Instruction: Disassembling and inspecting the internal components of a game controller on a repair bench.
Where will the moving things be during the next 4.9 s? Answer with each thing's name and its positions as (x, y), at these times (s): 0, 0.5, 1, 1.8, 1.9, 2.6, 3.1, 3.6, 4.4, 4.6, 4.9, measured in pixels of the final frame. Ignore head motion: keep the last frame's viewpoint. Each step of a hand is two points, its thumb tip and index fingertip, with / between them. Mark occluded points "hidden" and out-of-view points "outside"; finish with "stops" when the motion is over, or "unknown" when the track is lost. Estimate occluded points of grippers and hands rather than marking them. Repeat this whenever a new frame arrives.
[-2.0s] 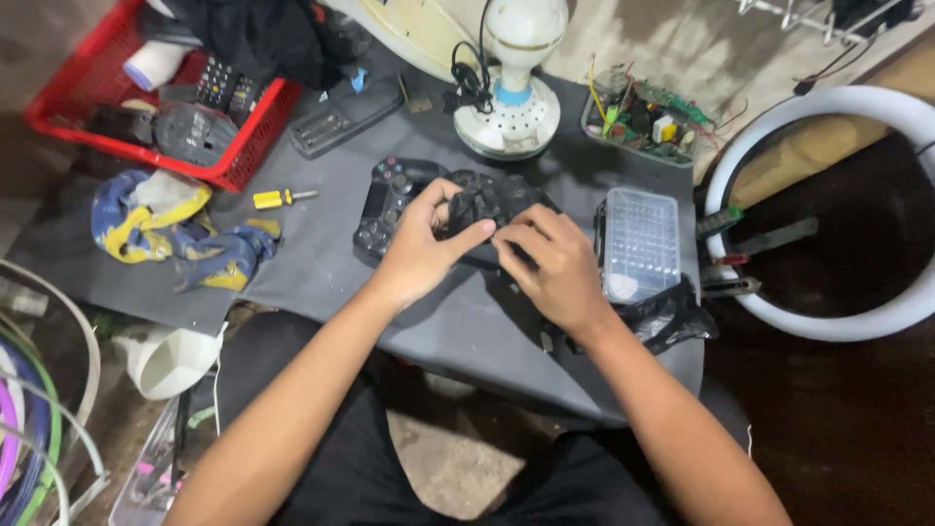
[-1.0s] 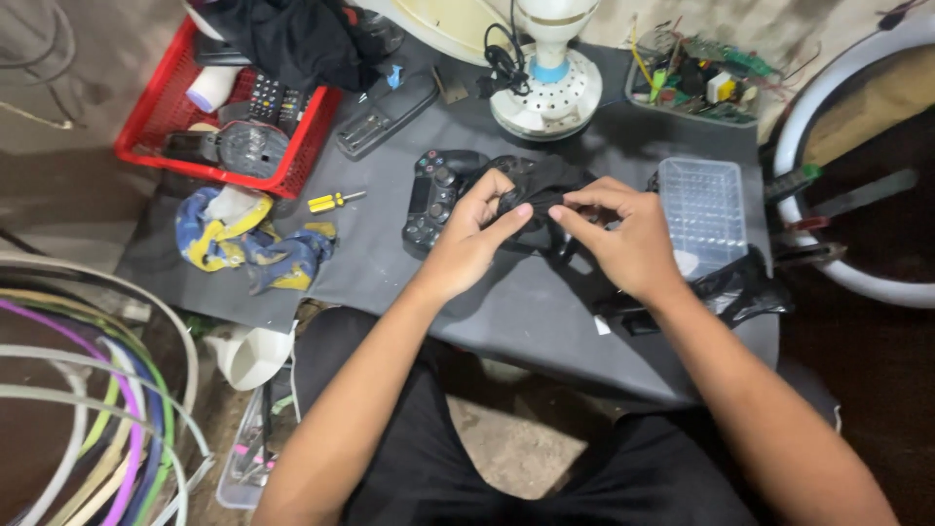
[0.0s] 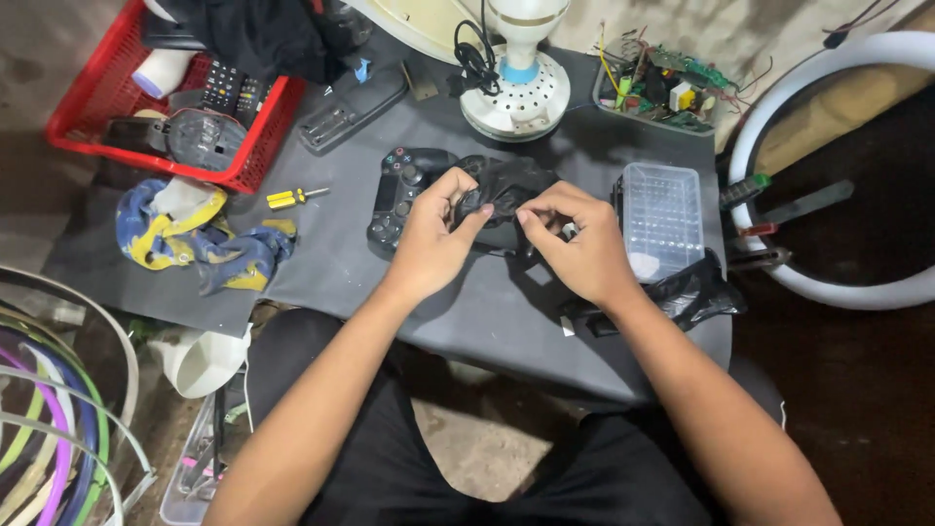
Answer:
black rubber glove: (507, 193) (508, 192) (504, 191) (517, 208) (518, 209) (519, 217) (524, 208) (514, 215) (511, 212) (511, 213) (514, 222)
left hand: (484, 205)/(478, 209) (486, 210)/(489, 211) (472, 197)/(481, 181) (489, 193)/(469, 198) (507, 209)/(481, 209) (497, 205)/(507, 208) (513, 211)/(500, 195) (498, 206)/(505, 213) (498, 208)/(507, 212) (496, 214)/(506, 216) (508, 228)/(513, 201)
right hand: (526, 214)/(518, 218) (523, 214)/(523, 210) (539, 205)/(534, 216) (526, 213)/(527, 210) (526, 214)/(525, 209) (521, 213)/(535, 227) (523, 214)/(523, 225) (517, 215)/(524, 204) (516, 215)/(505, 204) (516, 217)/(508, 214) (521, 216)/(521, 217)

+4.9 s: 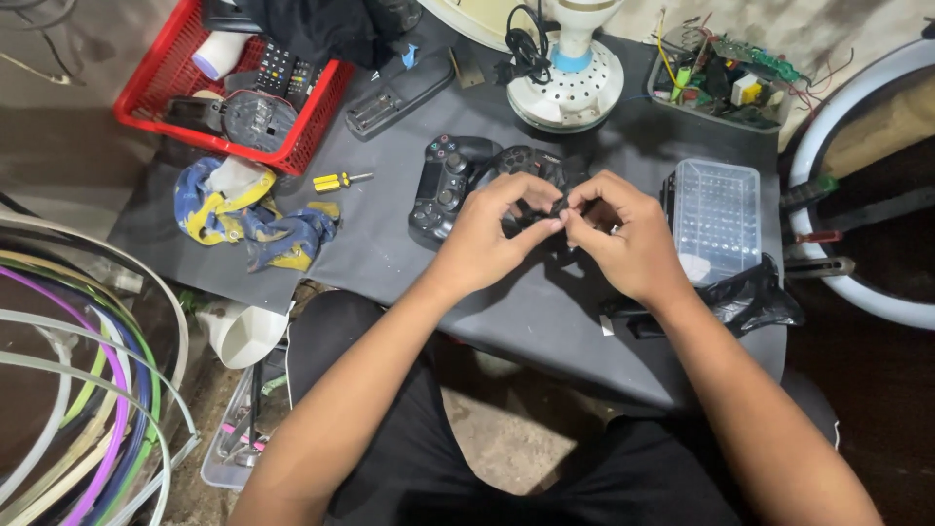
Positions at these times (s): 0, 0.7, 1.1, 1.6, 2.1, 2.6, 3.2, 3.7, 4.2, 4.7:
black rubber glove: (561, 216) (552, 220) (558, 204) (562, 212) (571, 212) (546, 230) (547, 225) (562, 220) (541, 211) (545, 192)
left hand: (555, 222)/(562, 194) (542, 212)/(551, 203) (545, 218)/(554, 217) (543, 214)/(548, 213) (574, 217)/(562, 211) (544, 189)/(559, 209) (555, 190)/(563, 201) (548, 215)/(562, 194) (522, 202)/(545, 158) (540, 201)/(490, 143)
right hand: (568, 210)/(568, 211) (566, 211)/(570, 210) (568, 211)/(561, 207) (578, 209)/(585, 214) (568, 212)/(574, 216) (568, 219)/(572, 208) (560, 218)/(566, 204) (589, 195)/(591, 200) (591, 231)/(582, 190) (623, 172)/(620, 176)

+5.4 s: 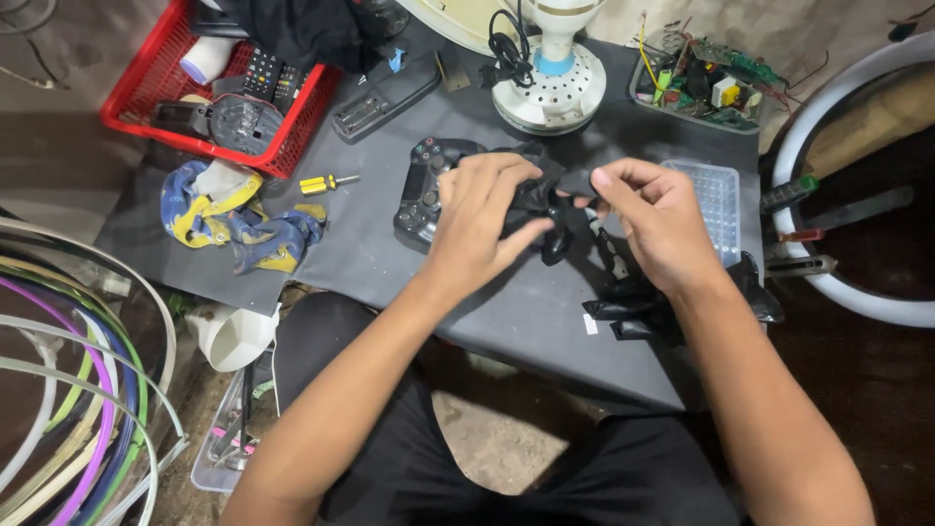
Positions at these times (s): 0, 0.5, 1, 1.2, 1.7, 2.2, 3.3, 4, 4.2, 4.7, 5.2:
black rubber glove: (544, 199) (553, 217) (556, 214) (553, 216) (544, 217) stops
left hand: (552, 221)/(540, 174) (523, 191)/(528, 180) (522, 186)/(537, 184) (528, 197)/(537, 187) (517, 206)/(530, 194) (519, 210)/(529, 203) (519, 205)/(537, 206) (520, 211)/(530, 213) (519, 212)/(529, 213) (528, 229)/(528, 218) (538, 220)/(545, 213)
right hand: (594, 169)/(590, 183) (582, 183)/(606, 164) (551, 209)/(556, 198) (547, 213)/(546, 209) (555, 216)/(548, 222) (556, 218)/(547, 220) (550, 218)/(545, 216) (544, 227)/(539, 211) (540, 232)/(531, 216) (557, 213)/(567, 210) (550, 214)/(547, 216)

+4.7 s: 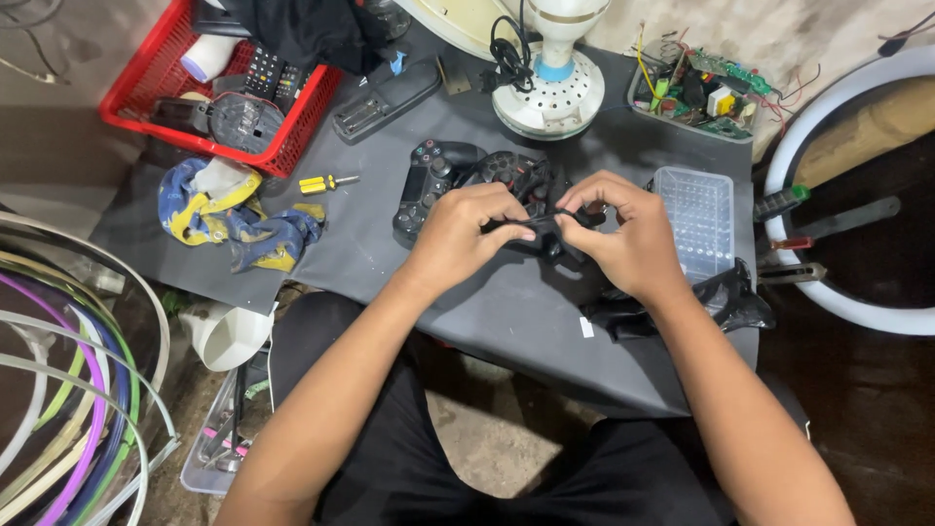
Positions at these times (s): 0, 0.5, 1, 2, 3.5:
left hand: (528, 232)/(528, 221) (538, 223)/(545, 217) (510, 209)/(524, 209) (517, 214)/(533, 217) (539, 211)/(545, 212)
right hand: (557, 216)/(566, 214) (550, 218)/(547, 219) (565, 212)/(565, 213) (540, 226)/(537, 227) (553, 218)/(548, 219)

